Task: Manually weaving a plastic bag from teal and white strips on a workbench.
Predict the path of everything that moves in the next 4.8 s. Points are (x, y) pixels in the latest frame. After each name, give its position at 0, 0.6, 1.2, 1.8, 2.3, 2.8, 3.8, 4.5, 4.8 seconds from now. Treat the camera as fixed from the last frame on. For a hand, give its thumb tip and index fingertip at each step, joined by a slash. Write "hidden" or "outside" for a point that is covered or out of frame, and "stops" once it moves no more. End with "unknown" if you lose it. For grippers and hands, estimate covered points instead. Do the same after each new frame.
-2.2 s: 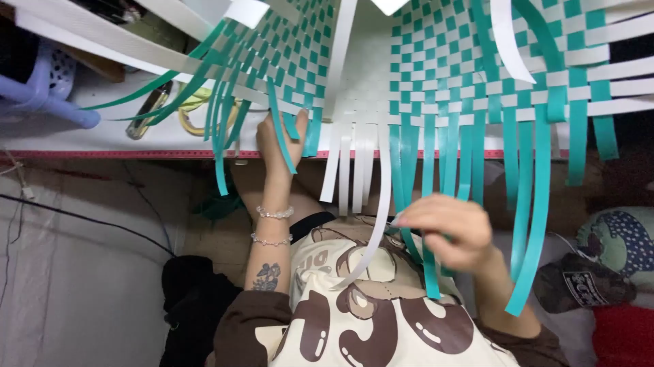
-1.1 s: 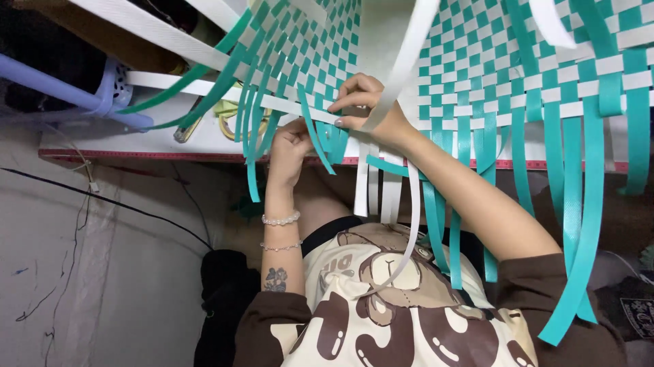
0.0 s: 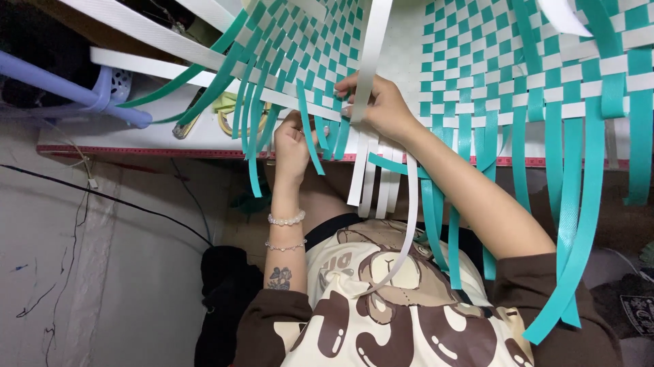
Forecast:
left hand: (332, 127)/(319, 119) (335, 136)/(316, 108) (332, 117)/(325, 115) (324, 135)/(324, 119) (326, 133)/(332, 115) (327, 134)/(326, 121) (311, 110)/(312, 115) (315, 119)/(312, 110) (330, 132)/(318, 109)
right hand: (342, 113)/(335, 89) (335, 119)/(330, 109) (342, 114)/(339, 91) (338, 117)/(334, 116) (332, 124)/(339, 121) (341, 116)/(339, 117) (331, 123)/(333, 110) (333, 109)/(324, 97) (342, 101)/(341, 92)

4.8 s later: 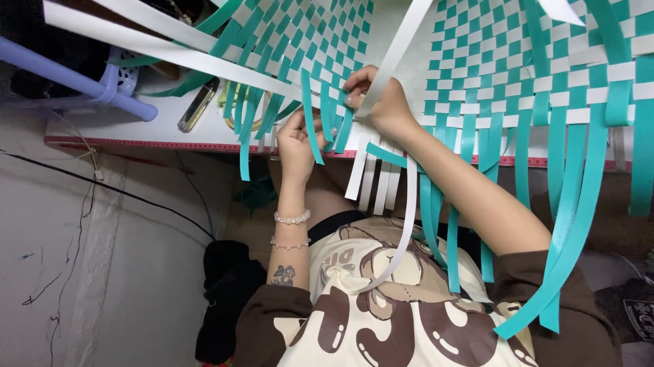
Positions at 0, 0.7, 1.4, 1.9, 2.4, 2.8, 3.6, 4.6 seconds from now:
left hand: (335, 128)/(322, 104) (321, 119)/(319, 104) (328, 122)/(315, 106) (325, 122)/(317, 112) (327, 123)/(319, 119) (335, 126)/(315, 100) (319, 117)/(304, 100) (308, 125)/(300, 105)
right hand: (347, 97)/(347, 88) (344, 102)/(345, 88) (338, 116)/(330, 107) (326, 107)/(329, 95) (330, 108)/(320, 103) (324, 109)/(322, 103) (320, 103)/(324, 93) (329, 97)/(316, 86)

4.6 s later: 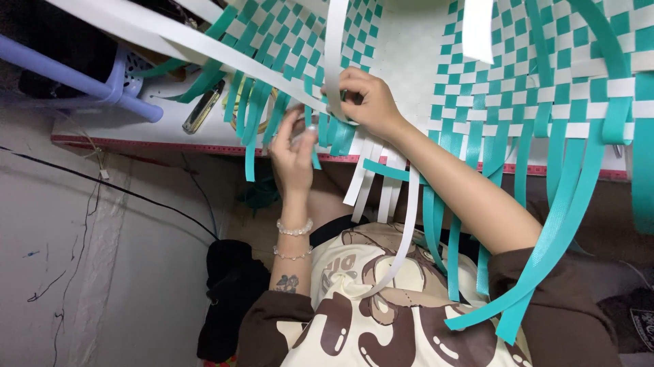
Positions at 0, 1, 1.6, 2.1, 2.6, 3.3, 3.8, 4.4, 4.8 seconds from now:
teal and white woven plastic bag: (427, 69) (425, 69) (423, 70) (423, 70) (422, 70) (406, 73) stops
left hand: (312, 129)/(304, 108) (270, 147)/(305, 114) (320, 133)/(314, 119) (297, 119)/(286, 111) (309, 132)/(306, 117) (307, 152)/(299, 139) (282, 144)/(261, 127) (273, 136)/(270, 126) (284, 133)/(273, 124)
right hand: (333, 101)/(320, 90) (324, 120)/(323, 115) (329, 102)/(316, 102) (329, 102)/(320, 88) (318, 115)/(311, 99) (297, 103)/(293, 93) (303, 124)/(289, 105) (304, 120)/(287, 103) (310, 121)/(292, 93)

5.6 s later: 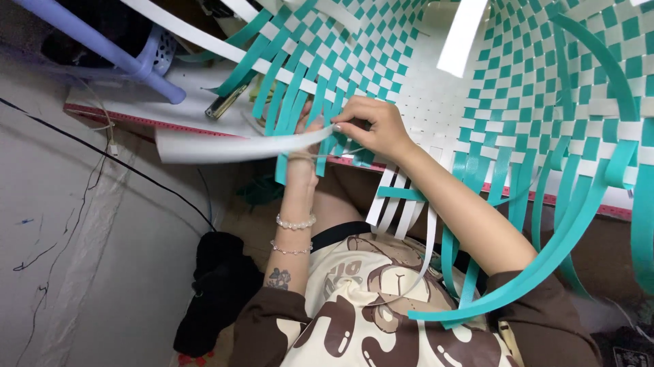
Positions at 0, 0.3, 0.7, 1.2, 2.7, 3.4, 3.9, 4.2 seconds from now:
teal and white woven plastic bag: (452, 88) (453, 84) (454, 85) (457, 84) (456, 88) (465, 82) (464, 88) (459, 89)
left hand: (320, 119)/(311, 105) (330, 115)/(321, 110) (341, 141)/(327, 118) (330, 115)/(328, 117) (338, 152)/(336, 145) (331, 153)/(333, 149) (333, 151)/(335, 155) (318, 150)/(321, 153)
right hand: (334, 123)/(331, 120) (334, 130)/(337, 122) (338, 105)/(337, 85) (356, 90)/(358, 70) (332, 117)/(329, 102) (324, 97)/(347, 90) (321, 87)/(338, 86) (340, 112)/(337, 90)

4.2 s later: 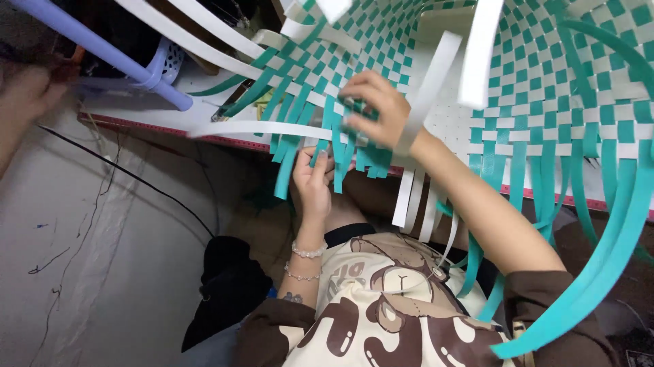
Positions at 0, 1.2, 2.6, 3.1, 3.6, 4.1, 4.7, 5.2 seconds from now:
teal and white woven plastic bag: (460, 90) (457, 92) (454, 92) (452, 91) (452, 84) (447, 83) (455, 84) (455, 81)
left hand: (322, 153)/(325, 156) (323, 141)/(336, 149) (343, 164)/(307, 142) (319, 168)/(303, 151) (317, 160)/(297, 131) (311, 134)/(306, 132) (312, 132)/(304, 126) (317, 106)/(313, 116)
right hand: (343, 115)/(340, 94) (344, 133)/(349, 106) (328, 152)/(318, 111) (332, 155)/(316, 127) (320, 147)/(311, 121) (321, 128)/(313, 125) (328, 93)/(333, 106) (329, 106)/(329, 102)

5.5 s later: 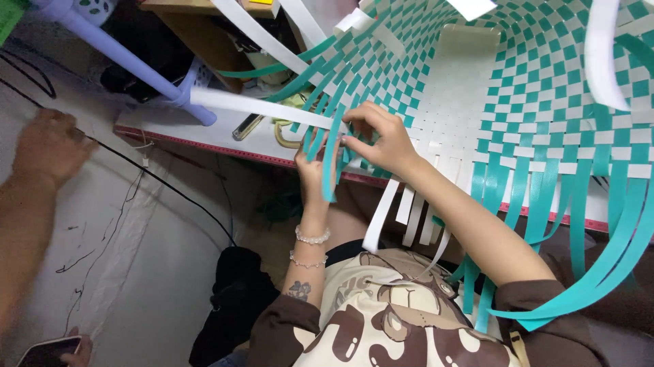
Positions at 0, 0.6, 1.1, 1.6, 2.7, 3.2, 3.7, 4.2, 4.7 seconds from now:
left hand: (341, 135)/(336, 133) (352, 156)/(328, 130) (349, 146)/(335, 109) (323, 127)/(327, 108) (328, 139)/(326, 114) (323, 135)/(340, 119) (311, 135)/(328, 118) (335, 161)/(336, 119) (351, 147)/(338, 120)
right hand: (344, 130)/(342, 118) (350, 121)/(344, 109) (353, 118)/(347, 102) (354, 120)/(356, 86) (350, 121)/(339, 113) (350, 121)/(341, 108) (351, 123)/(337, 108) (351, 127)/(338, 109) (346, 116)/(341, 97)

